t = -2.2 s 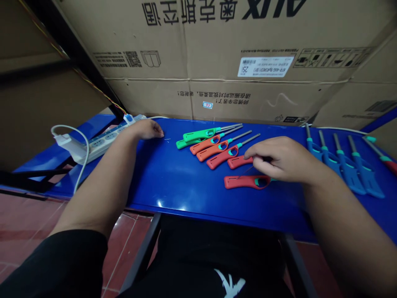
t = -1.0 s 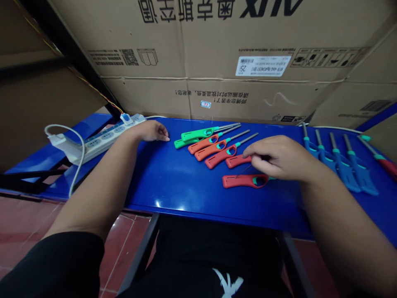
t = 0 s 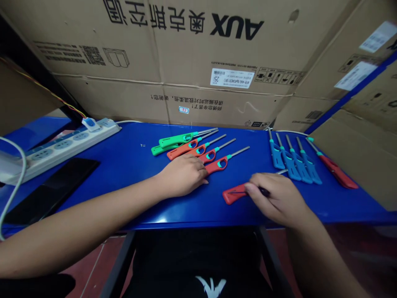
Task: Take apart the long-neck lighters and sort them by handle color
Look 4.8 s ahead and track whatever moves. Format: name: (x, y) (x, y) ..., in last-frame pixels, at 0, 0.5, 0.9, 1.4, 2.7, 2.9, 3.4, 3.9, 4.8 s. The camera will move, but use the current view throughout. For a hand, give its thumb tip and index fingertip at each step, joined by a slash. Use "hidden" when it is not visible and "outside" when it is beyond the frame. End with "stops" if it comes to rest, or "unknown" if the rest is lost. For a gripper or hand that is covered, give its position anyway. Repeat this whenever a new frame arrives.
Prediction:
red long-neck lighter: (239, 192) (243, 195) (242, 199) (233, 137) stops
red long-neck lighter: (217, 166) (217, 166) (217, 166) (222, 165) (197, 178) (195, 180) (196, 182) (198, 180) (195, 182)
small dark-handled screwdriver: (261, 191) (259, 212) (265, 228) (285, 191) (209, 169) (203, 169) hidden hidden hidden
left hand: (209, 181)/(211, 175) (219, 218)/(216, 214) (225, 236)/(219, 219) (217, 184)/(217, 176) (203, 195)/(197, 184) (203, 194)/(199, 183) (202, 195)/(201, 180) stops
right hand: (245, 186)/(255, 199) (246, 206)/(249, 218) (247, 219)/(253, 230) (269, 181)/(274, 193) (194, 170)/(205, 177) (186, 171)/(201, 177) (190, 174)/(196, 174) (199, 177)/(191, 176) (199, 177)/(193, 179)

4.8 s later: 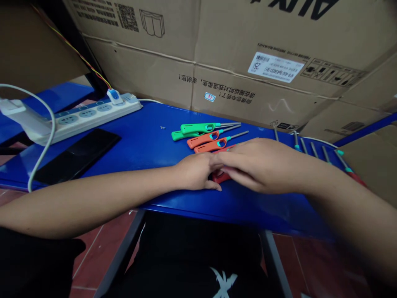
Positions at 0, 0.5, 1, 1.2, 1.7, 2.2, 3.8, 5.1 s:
red long-neck lighter: (223, 175) (231, 173) (226, 176) (230, 174) (228, 174) (221, 178) (223, 173) (226, 170)
right hand: (228, 172)/(219, 172) (230, 174)/(218, 168) (227, 170)/(224, 169) (238, 172)/(217, 162) (232, 175)/(218, 164) (222, 173)/(228, 173) (232, 170)/(224, 167) (237, 165)/(231, 163)

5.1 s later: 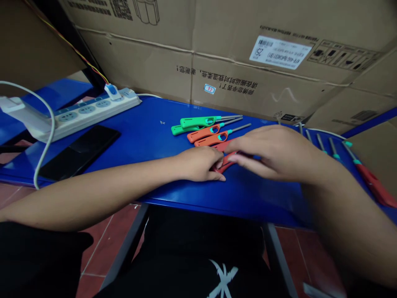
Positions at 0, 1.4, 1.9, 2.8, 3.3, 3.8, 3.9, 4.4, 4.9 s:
red long-neck lighter: (226, 163) (236, 156) (245, 165) (300, 155) stops
red long-neck lighter: (227, 145) (227, 145) (227, 145) (227, 145) (227, 145) (226, 147) (224, 157) (220, 159) (214, 163)
small dark-handled screwdriver: hidden (258, 139) (273, 135) (312, 125) (316, 126) (281, 126) (252, 144) (235, 145) hidden
left hand: (224, 180)/(217, 171) (219, 162)/(216, 161) (180, 103)/(171, 108) (160, 118)/(155, 118) (164, 112)/(160, 113) (213, 164)/(218, 152) (213, 170)/(219, 159) (216, 172)/(211, 162) (216, 168)/(215, 161)
right hand: (237, 157)/(231, 155) (250, 137)/(245, 138) (264, 136)/(259, 137) (304, 127)/(300, 127) (308, 130)/(305, 130) (270, 120)/(262, 117) (242, 138)/(231, 135) (226, 142)/(218, 140) (216, 155)/(213, 156)

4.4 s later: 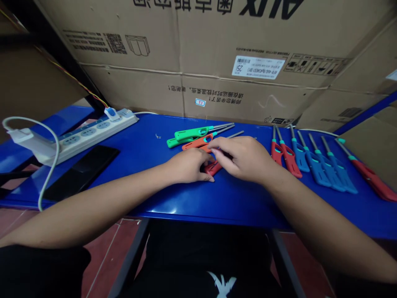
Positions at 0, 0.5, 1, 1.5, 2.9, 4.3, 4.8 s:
red long-neck lighter: (214, 167) (207, 172) (210, 169) (212, 168) (214, 173) (217, 174) (219, 173)
right hand: (215, 152)/(209, 151) (207, 165)/(205, 166) (207, 158)/(209, 153) (210, 165)/(196, 157) (209, 165)/(206, 163) (209, 165)/(209, 167) (212, 170)/(204, 164)

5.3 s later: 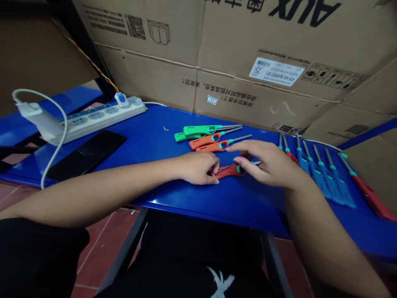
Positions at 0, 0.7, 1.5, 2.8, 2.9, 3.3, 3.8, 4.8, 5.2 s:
red long-neck lighter: (229, 171) (241, 169) (254, 164) (288, 162) stops
orange long-neck lighter: (214, 147) (214, 147) (214, 147) (216, 147) (216, 152) (221, 164) (222, 165) (220, 167) (219, 170)
small dark-handled screwdriver: (248, 156) (266, 153) (272, 143) (287, 133) (275, 134) (240, 152) (243, 152) hidden hidden
left hand: (218, 183)/(214, 175) (217, 173)/(211, 170) (178, 107)/(169, 109) (208, 160)/(208, 148) (209, 166)/(209, 154) (216, 180)/(216, 164) (218, 181)/(216, 165) (221, 180)/(218, 165) (218, 180)/(220, 164)
right hand: (237, 161)/(227, 154) (259, 152)/(248, 150) (266, 140)/(258, 134) (276, 126)/(278, 133) (264, 128)/(264, 138) (228, 151)/(230, 157) (231, 149)/(233, 158) (216, 154)/(212, 154) (219, 160)/(212, 162)

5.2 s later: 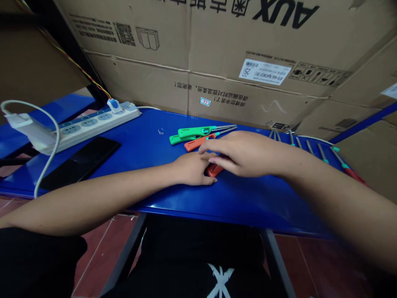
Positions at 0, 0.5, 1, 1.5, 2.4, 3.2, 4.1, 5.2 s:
orange long-neck lighter: (215, 170) (219, 171) (218, 172) (223, 169) (216, 174) (226, 166) (222, 169) (219, 171)
small dark-handled screwdriver: hidden hidden hidden hidden hidden (258, 148) (241, 164) hidden
left hand: (214, 180)/(215, 164) (214, 184)/(214, 171) (215, 185)/(214, 172) (214, 186)/(211, 177) (215, 185)/(211, 177) (205, 176)/(210, 177) (212, 182)/(210, 177) (212, 182)/(212, 178)
right hand: (213, 161)/(206, 163) (215, 166)/(201, 160) (214, 160)/(213, 161) (217, 168)/(207, 157) (222, 173)/(214, 171) (250, 150)/(242, 145) (233, 165)/(224, 163) (231, 174)/(213, 169)

